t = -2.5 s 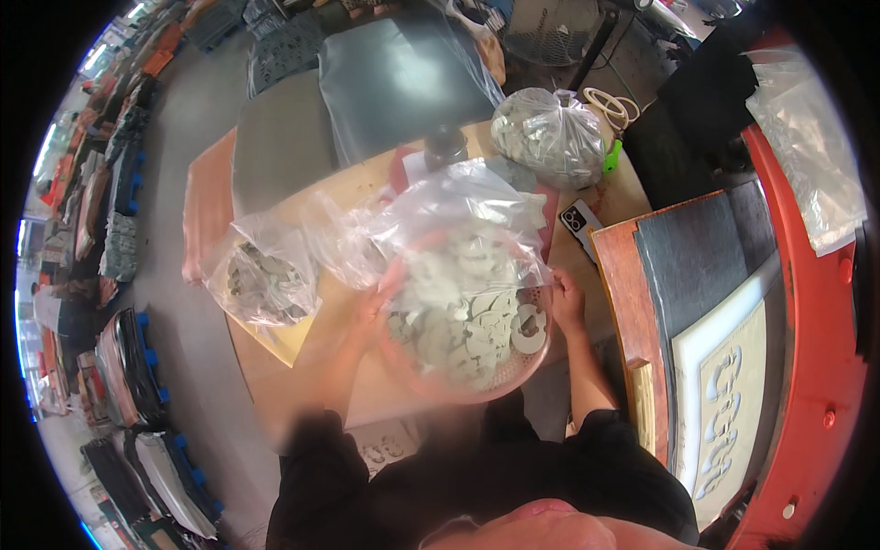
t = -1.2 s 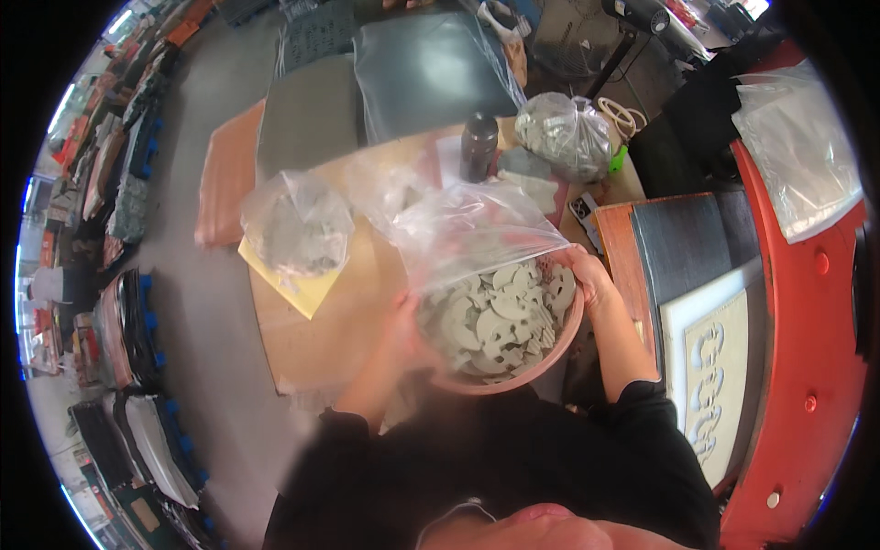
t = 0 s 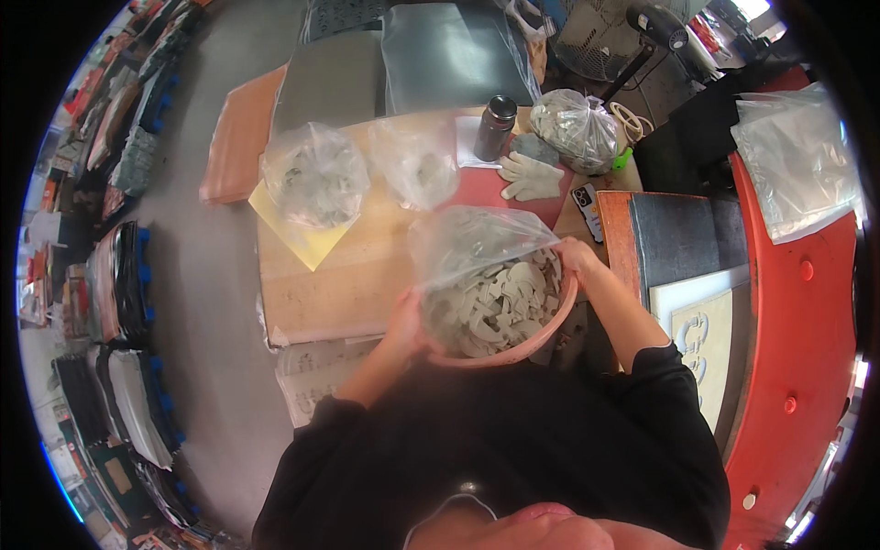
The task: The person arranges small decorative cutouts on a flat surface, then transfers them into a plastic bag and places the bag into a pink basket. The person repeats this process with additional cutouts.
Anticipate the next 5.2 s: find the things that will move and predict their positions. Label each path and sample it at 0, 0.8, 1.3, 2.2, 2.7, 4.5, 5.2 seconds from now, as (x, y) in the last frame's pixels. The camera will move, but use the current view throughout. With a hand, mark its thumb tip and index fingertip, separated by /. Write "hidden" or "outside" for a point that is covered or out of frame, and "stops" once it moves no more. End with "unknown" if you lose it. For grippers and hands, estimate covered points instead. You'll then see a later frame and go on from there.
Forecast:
pink plastic basket: (495, 296) (499, 302) (505, 298) (514, 277) (515, 290) (574, 114) (574, 114)
clear plastic bag: (476, 247) (470, 253) (468, 244) (461, 225) (456, 224) (435, 269) (401, 276)
pile of gray-beige cutouts: (495, 305) (489, 301) (480, 280) (468, 233) (463, 231) (443, 266) (413, 272)
left hand: (417, 292)/(426, 290) (421, 290)/(430, 289) (418, 288)/(428, 287) (400, 273)/(408, 273) (388, 252)/(398, 256) (362, 296)/(368, 299) (312, 306)/(323, 295)
right hand: (548, 250)/(541, 249) (548, 260)/(536, 261) (542, 235)/(549, 245) (546, 210)/(549, 210) (575, 259)/(568, 253) (513, 202)/(522, 190) (473, 222)/(473, 227)

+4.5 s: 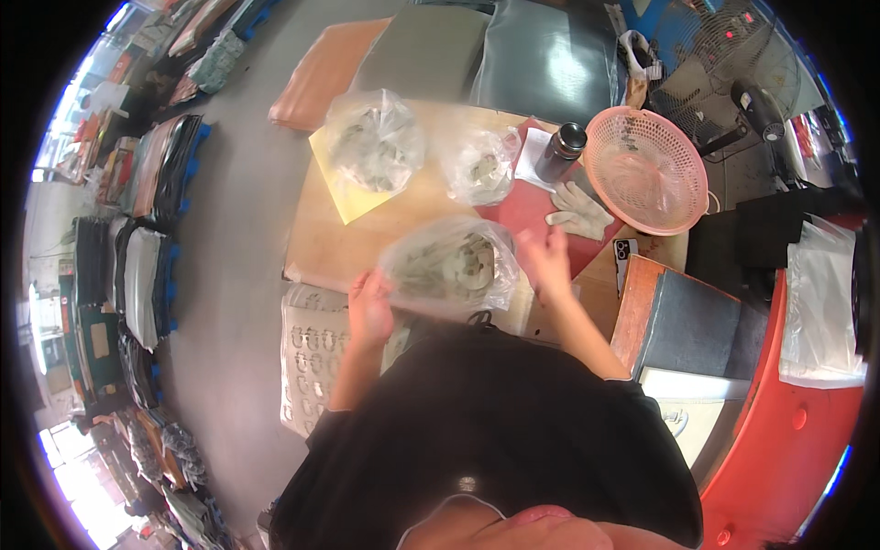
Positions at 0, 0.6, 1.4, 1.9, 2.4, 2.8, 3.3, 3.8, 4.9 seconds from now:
clear plastic bag: (451, 268) (415, 264) (410, 257) (404, 258) (406, 256) (394, 257) (393, 253) (399, 250) (406, 249)
pile of gray-beige cutouts: (459, 268) (427, 264) (407, 265) (408, 256) (409, 264) (395, 259) (389, 256) (405, 246) (405, 245)
left hand: (375, 268)/(379, 273) (326, 262)/(339, 255) (345, 254)/(353, 239) (347, 261)/(353, 245) (345, 263)/(353, 249) (338, 254)/(347, 241) (334, 254)/(341, 236) (333, 258)/(344, 244) (354, 237)/(357, 212)
right hand: (551, 231)/(566, 222) (502, 238)/(500, 242) (393, 260)/(386, 230) (389, 271)/(372, 260) (396, 259)/(393, 251) (392, 257)/(382, 240) (386, 254)/(388, 231) (368, 282)/(370, 270) (439, 221)/(440, 221)

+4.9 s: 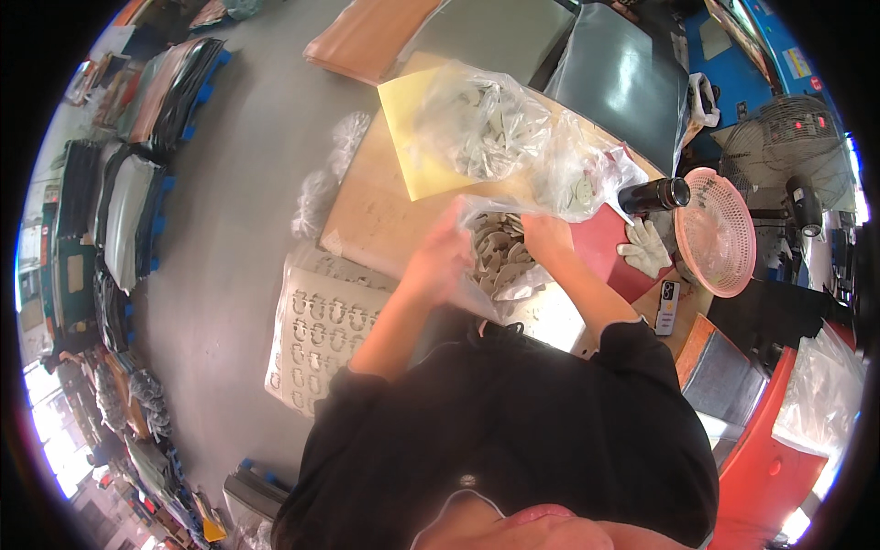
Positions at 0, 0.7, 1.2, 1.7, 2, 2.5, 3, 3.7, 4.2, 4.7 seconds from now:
clear plastic bag: (503, 256) (510, 258) (508, 255) (506, 258) (507, 259) (501, 258) (504, 256) (485, 256) (476, 251) (488, 250)
pile of gray-beige cutouts: (502, 252) (504, 255) (497, 254) (496, 255) (495, 257) (501, 258) (504, 256) (494, 273) (490, 272) (478, 255)
left hand: (467, 237)/(464, 203) (471, 243)/(471, 209) (462, 236)/(462, 203) (460, 243)/(455, 205) (459, 246)/(458, 211) (434, 234)/(435, 213) (445, 263)/(436, 224) (467, 286)/(468, 252) (464, 283)/(459, 249) (436, 253)/(412, 214)
right hand: (532, 229)/(530, 228) (526, 237)/(517, 225) (515, 236)/(517, 216) (519, 277)/(521, 243) (515, 281)/(521, 249) (567, 295)/(576, 286) (580, 261)/(582, 256) (451, 230)/(456, 219) (455, 237)/(454, 230) (490, 239)/(487, 228)

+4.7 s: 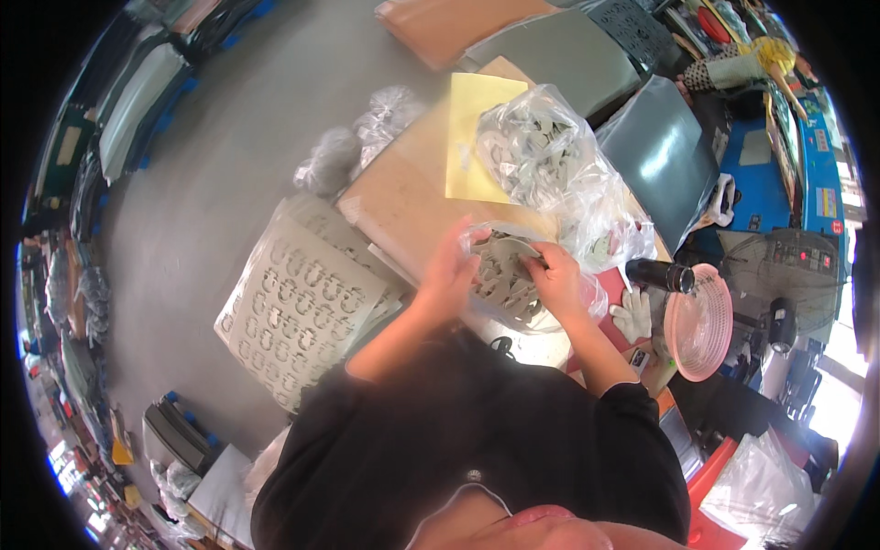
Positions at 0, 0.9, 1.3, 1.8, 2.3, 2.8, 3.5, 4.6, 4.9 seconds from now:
clear plastic bag: (520, 276) (513, 270) (520, 277) (524, 271) (515, 274) (504, 277) (476, 284) (492, 270) (503, 275)
pile of gray-beige cutouts: (509, 278) (502, 271) (506, 277) (511, 263) (508, 273) (501, 285) (476, 284) (491, 273) (502, 282)
left hand: (473, 262)/(466, 217) (477, 258)/(475, 211) (472, 250)/(465, 201) (486, 239)/(479, 190) (454, 246)/(458, 209) (453, 224)/(462, 230) (435, 240)/(446, 246) (452, 298)/(455, 286) (508, 296)/(512, 292)
right hand: (520, 266)/(521, 254) (498, 231)/(499, 229) (515, 244)/(511, 243) (512, 283)/(507, 274) (526, 279)/(530, 261) (551, 279)/(547, 271) (533, 284)/(529, 287) (496, 316)/(509, 284) (552, 295)/(551, 293)

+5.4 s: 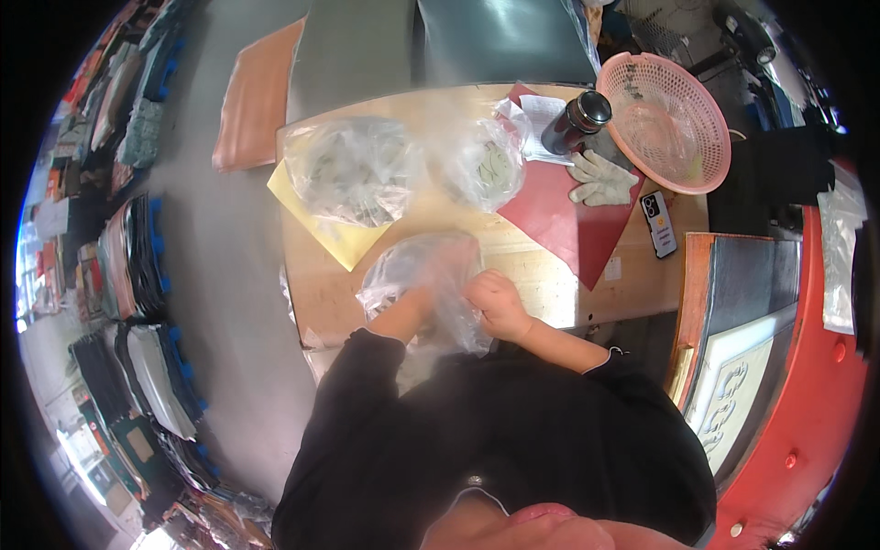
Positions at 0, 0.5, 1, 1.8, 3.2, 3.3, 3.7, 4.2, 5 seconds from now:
clear plastic bag: (425, 293) (426, 290) (425, 290) (418, 288) (417, 290) (417, 293) (417, 288) (417, 286) (407, 294)
left hand: (467, 263)/(471, 251) (464, 260)/(471, 252) (459, 259)/(461, 255) (423, 261)/(420, 252) (371, 292)/(376, 270) (360, 293)/(361, 272) (402, 308)/(398, 304) (399, 264)/(389, 270) (442, 274)/(439, 251)
right hand: (475, 302)/(465, 297) (466, 312)/(460, 305) (474, 308)/(468, 298) (442, 297)/(456, 241) (428, 241)/(422, 235) (430, 239)/(423, 235) (440, 222)/(433, 220) (436, 222)/(427, 223) (394, 332)/(398, 331)

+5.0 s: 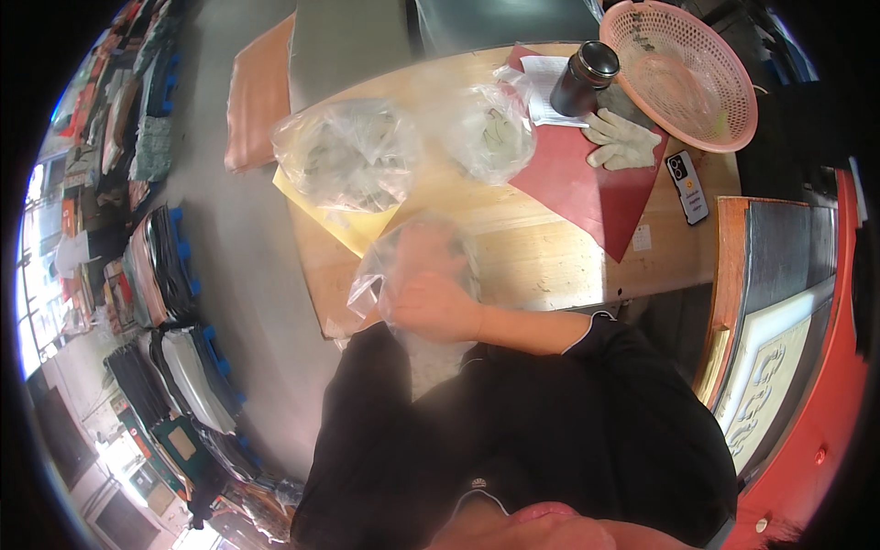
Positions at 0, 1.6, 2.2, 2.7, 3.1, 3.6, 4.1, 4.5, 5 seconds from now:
clear plastic bag: (418, 279) (421, 277) (423, 262) (406, 271) (405, 278) (402, 328) (407, 303) (409, 282) (372, 302)
pile of gray-beige cutouts: hidden (446, 286) (432, 258) (426, 277) (421, 296) (411, 328) (415, 296) (416, 280) (377, 308)
left hand: (457, 254)/(452, 229) (427, 278)/(416, 260) (472, 391)/(463, 387) (575, 406)/(577, 405) (544, 425)/(548, 421) (437, 400)/(426, 398) (495, 289)/(430, 283) (378, 328)/(391, 328) (327, 329)/(332, 328)
right hand: (402, 322)/(407, 320) (445, 233)/(445, 230) (445, 188)/(441, 171) (364, 254)/(361, 240) (318, 228)/(316, 230) (354, 262)/(362, 260) (411, 232)/(412, 227) (417, 189)/(422, 185) (429, 251)/(432, 241)

